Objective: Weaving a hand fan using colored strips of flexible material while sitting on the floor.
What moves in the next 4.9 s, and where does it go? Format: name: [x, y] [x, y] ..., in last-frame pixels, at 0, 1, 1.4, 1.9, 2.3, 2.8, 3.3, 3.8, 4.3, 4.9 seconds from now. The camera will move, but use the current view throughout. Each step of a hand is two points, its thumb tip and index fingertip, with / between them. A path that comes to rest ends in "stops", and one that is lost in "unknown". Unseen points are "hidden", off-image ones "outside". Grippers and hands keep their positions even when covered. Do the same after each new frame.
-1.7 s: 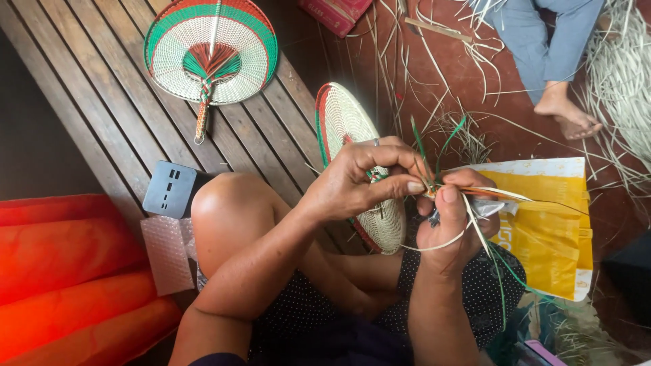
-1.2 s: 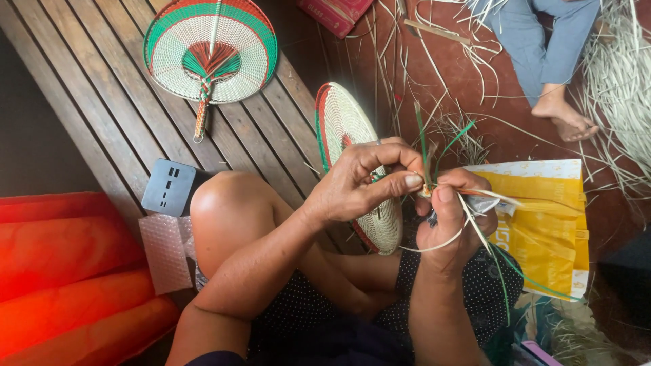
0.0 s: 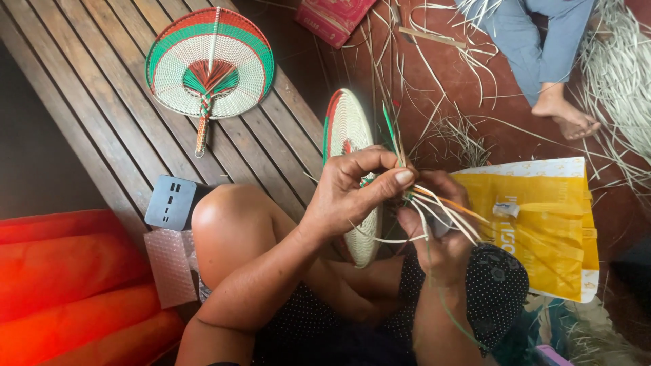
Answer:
unfinished woven hand fan with loose strips: [352, 163] [352, 175] [348, 173] [350, 175] [337, 174] [339, 170] [340, 167] [341, 173] [350, 175] [379, 171]
small knife with dark handle: [441, 226] [423, 193] [395, 187] [401, 180] [403, 169] [377, 168] [382, 168] [390, 161] [399, 169] [449, 204]
left hand: [410, 181]/[405, 184] [366, 153]/[369, 158] [346, 133]/[349, 138] [341, 130]/[345, 137] [316, 115]/[322, 124] [321, 117]/[327, 124] [318, 114]/[326, 124] [314, 116]/[321, 126] [318, 120]/[326, 131] [333, 147]/[335, 155]
right hand: [399, 211]/[433, 174] [375, 181]/[380, 174] [347, 174]/[365, 159] [353, 166]/[361, 159] [369, 149]/[368, 145] [329, 164]/[352, 135] [330, 155]/[349, 134] [356, 144]/[349, 143] [360, 151]/[360, 149] [478, 168]/[455, 161]

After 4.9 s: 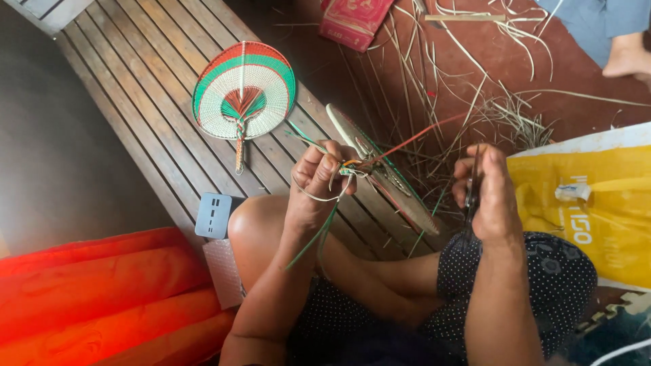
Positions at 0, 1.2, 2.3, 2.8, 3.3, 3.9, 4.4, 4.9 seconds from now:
unfinished woven hand fan with loose strips: [380, 170] [431, 152] [430, 147] [380, 155] [372, 171] [377, 174] stops
small knife with dark handle: [472, 193] [392, 187] [396, 196] [431, 218] [446, 218] [463, 218] [475, 218] [468, 218]
left hand: [332, 153]/[337, 160] [351, 183]/[350, 182] [353, 185]/[356, 187] [370, 189]/[375, 187] [386, 193]/[388, 193] [389, 192]/[403, 192] [394, 224]/[409, 205] [399, 219]/[409, 198]
right hand: [495, 151]/[474, 148] [372, 202]/[394, 164] [389, 204]/[399, 189] [395, 202]/[398, 186] [408, 222]/[417, 191] [419, 209]/[422, 204] [440, 209]/[437, 205] [433, 205]/[428, 201]

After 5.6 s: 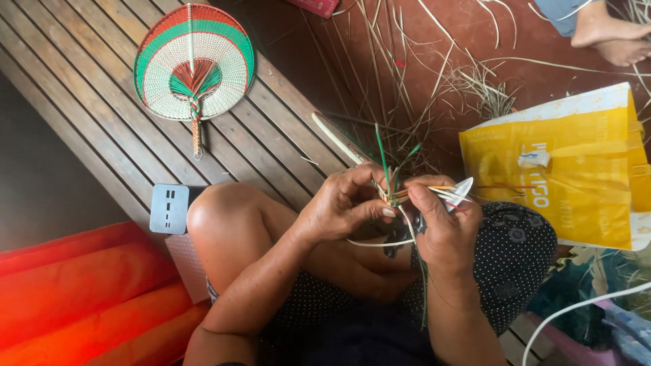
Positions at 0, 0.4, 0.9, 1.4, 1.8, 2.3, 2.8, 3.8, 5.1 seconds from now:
unfinished woven hand fan with loose strips: [364, 161] [370, 161] [371, 132] [368, 152] [366, 151] [372, 159] stops
small knife with dark handle: [446, 203] [447, 207] [444, 218] [424, 207] [424, 202] [421, 203] [436, 202] [433, 227] [407, 233]
left hand: [395, 214]/[393, 195] [397, 223]/[400, 193] [403, 236]/[406, 205] [383, 201]/[378, 200] [366, 183]/[376, 183] [373, 185]/[375, 186] [372, 180]/[369, 189] [360, 165]/[365, 173] [362, 170]/[365, 176]
right hand: [415, 190]/[411, 189] [415, 194]/[413, 194] [410, 212]/[406, 211] [391, 196]/[389, 201] [392, 192]/[386, 193] [387, 191]/[385, 196] [407, 186]/[404, 189] [429, 199]/[415, 200] [399, 215]/[393, 209]

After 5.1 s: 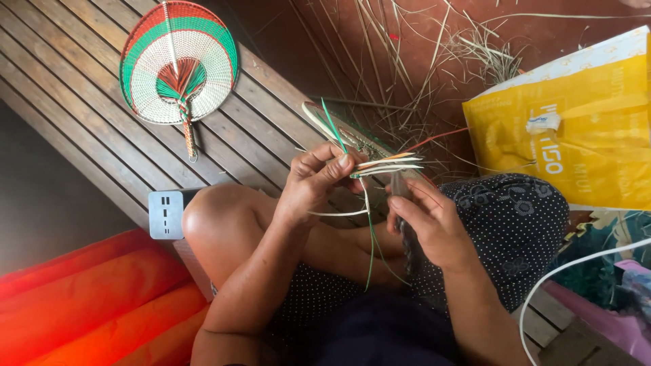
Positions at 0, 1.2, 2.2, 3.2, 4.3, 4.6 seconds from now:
unfinished woven hand fan with loose strips: [356, 145] [363, 143] [363, 148] [364, 148] [371, 148] [373, 149]
small knife with dark handle: [403, 219] [398, 204] [398, 210] hidden hidden hidden
left hand: [349, 158]/[353, 164] [356, 161]/[361, 166] [364, 162]/[366, 167] [379, 168]/[380, 168] [389, 174]/[387, 172] [392, 175]/[390, 173]
right hand: [393, 200]/[386, 194] [405, 159]/[382, 192] [382, 169]/[376, 186] [392, 182]/[387, 184] [402, 187]/[393, 187] [405, 183]/[398, 201]

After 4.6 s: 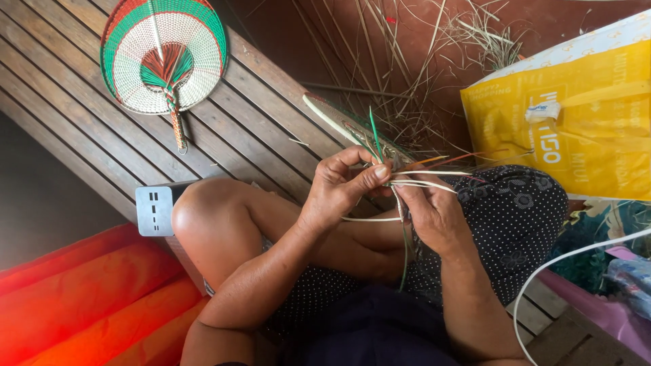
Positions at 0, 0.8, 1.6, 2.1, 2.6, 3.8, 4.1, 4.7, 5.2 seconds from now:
unfinished woven hand fan with loose strips: [366, 142] [366, 139] [363, 140] [361, 140] [360, 138] [351, 143] [358, 155] [352, 142] [369, 147]
small knife with dark handle: hidden [413, 199] [410, 200] hidden hidden [418, 208] [389, 222] [383, 225] [390, 228]
left hand: [387, 169]/[384, 167] [369, 156]/[393, 158] [398, 191]/[400, 175] [387, 177]/[384, 181] [369, 158]/[381, 187] [340, 184]/[340, 181] [342, 237]/[346, 231] [370, 266]/[369, 262] [363, 278]/[366, 286]
right hand: [400, 178]/[393, 196] [412, 180]/[399, 190] [410, 186]/[395, 202] [400, 193]/[388, 200] [404, 191]/[398, 217] [398, 191]/[401, 176] [362, 234]/[369, 227] [360, 226]/[361, 230] [362, 237]/[363, 231]

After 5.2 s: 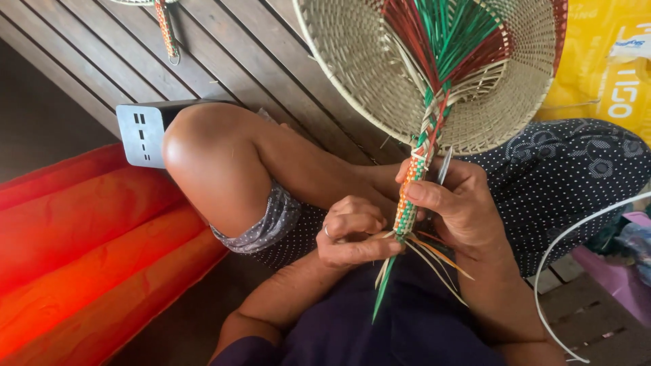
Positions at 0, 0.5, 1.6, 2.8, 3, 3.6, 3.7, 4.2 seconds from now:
unfinished woven hand fan with loose strips: [432, 71] [431, 72] [514, 69] [418, 100] [403, 90] outside outside [288, 36]
small knife with dark handle: [439, 183] [440, 185] [445, 169] [429, 211] [421, 198] [395, 98] [382, 107] [384, 114]
left hand: [397, 239]/[401, 248] [393, 247]/[407, 248] [400, 217]/[399, 211] [434, 244]/[443, 215] [438, 245]/[443, 214] outside outside [298, 4]/[334, 17]
right hand: [402, 191]/[403, 183] [403, 200]/[406, 189] [405, 175]/[438, 200] [424, 148]/[425, 179] [409, 130]/[425, 169] [407, 75]/[405, 64] [388, 93]/[387, 97] [398, 93]/[407, 106]

